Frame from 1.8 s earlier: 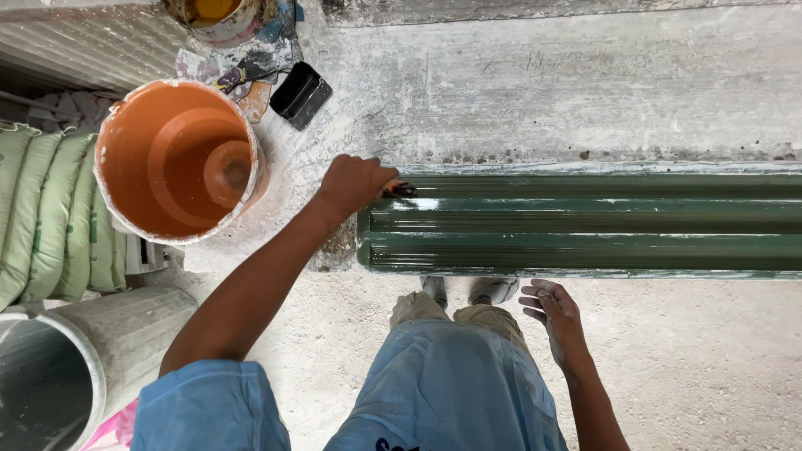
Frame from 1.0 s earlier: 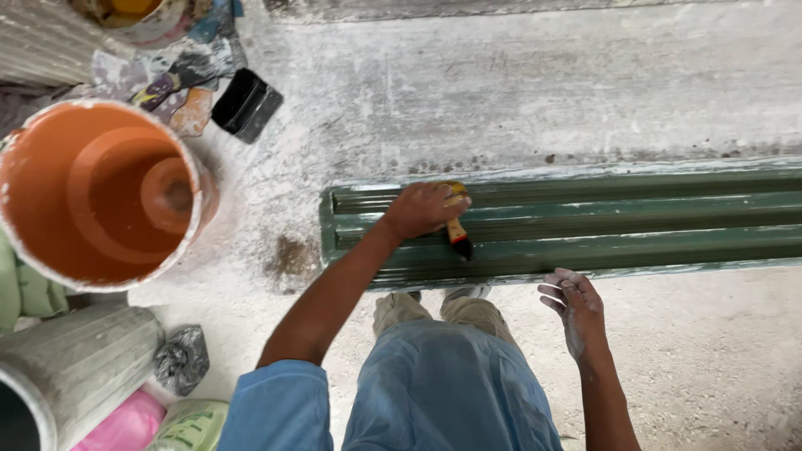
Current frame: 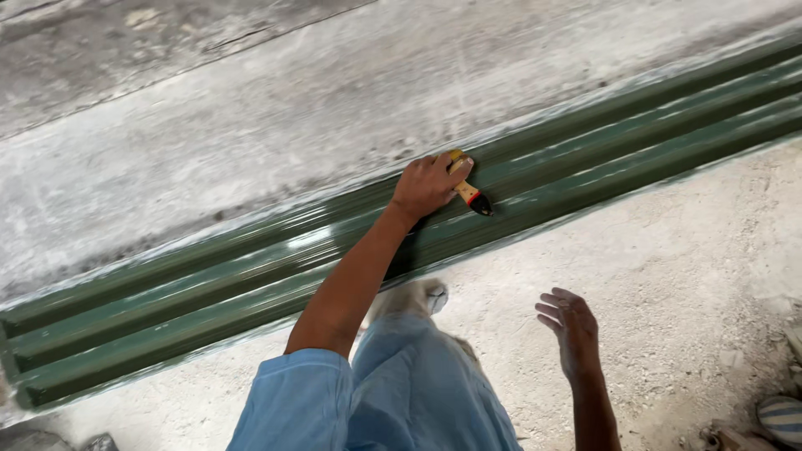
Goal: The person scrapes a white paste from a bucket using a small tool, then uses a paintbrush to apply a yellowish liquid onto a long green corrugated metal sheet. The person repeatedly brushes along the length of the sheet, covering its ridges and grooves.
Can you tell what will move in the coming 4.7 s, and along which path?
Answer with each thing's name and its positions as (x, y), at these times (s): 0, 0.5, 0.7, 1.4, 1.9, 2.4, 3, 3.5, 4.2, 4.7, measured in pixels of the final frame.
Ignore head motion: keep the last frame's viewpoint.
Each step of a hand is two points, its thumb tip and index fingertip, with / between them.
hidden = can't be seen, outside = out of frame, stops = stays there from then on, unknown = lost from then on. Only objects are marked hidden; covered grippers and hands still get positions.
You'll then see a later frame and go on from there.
paintbrush with black-tipped handle: (466, 185) (606, 143) (675, 123) outside outside outside outside outside (504, 118) (329, 197)
left hand: (455, 189)/(470, 162) (591, 147)/(615, 116) (663, 116)/(688, 93) outside outside outside outside outside (511, 123)/(489, 125) (335, 204)/(318, 191)
right hand: (562, 303)/(553, 290) (680, 256)/(665, 246) (736, 250)/(717, 240) outside outside outside outside outside (636, 182)/(618, 181) (450, 233)/(439, 238)

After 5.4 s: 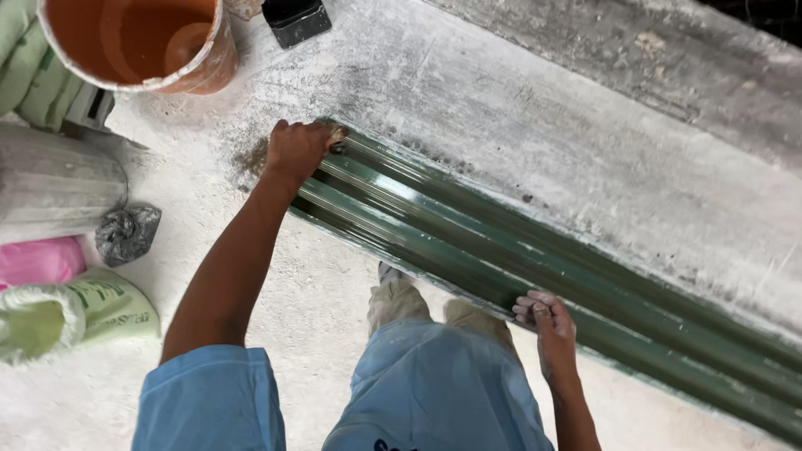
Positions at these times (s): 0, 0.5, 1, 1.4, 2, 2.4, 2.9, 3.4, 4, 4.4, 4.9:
paintbrush with black-tipped handle: (335, 139) (333, 140) (380, 214) (512, 270) (704, 343) outside outside outside outside outside outside
left hand: (330, 145)/(330, 131) (329, 148)/(322, 141) (372, 224)/(388, 205) (502, 282)/(532, 261) (705, 351)/(721, 342) outside outside outside outside outside outside
right hand: (540, 304)/(531, 295) (530, 324)/(525, 312) (525, 354)/(517, 341) (544, 401)/(540, 385) outside outside outside outside outside outside outside

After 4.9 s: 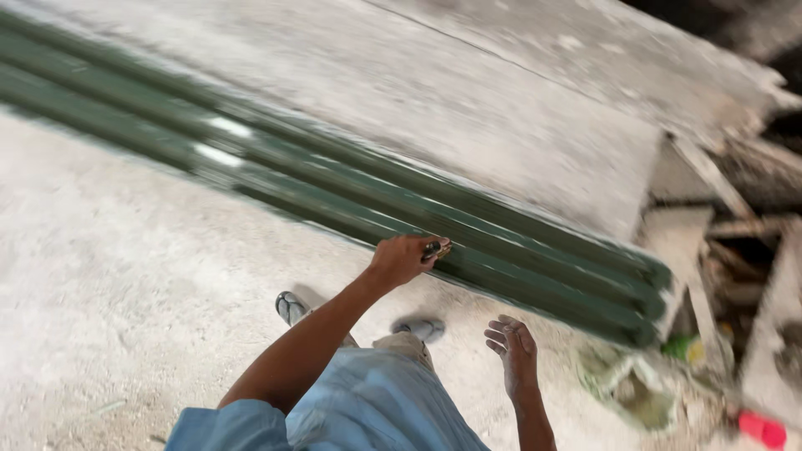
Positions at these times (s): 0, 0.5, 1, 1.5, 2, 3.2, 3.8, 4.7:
paintbrush with black-tipped handle: (435, 249) (260, 169) (84, 107) outside outside outside outside hidden
left hand: (436, 257)/(446, 237) (244, 164)/(260, 153) (59, 108)/(81, 98) outside outside outside outside outside
right hand: (508, 328)/(500, 319) (323, 234)/(316, 230) (147, 165)/(145, 169) (23, 89)/(22, 92) outside outside outside outside

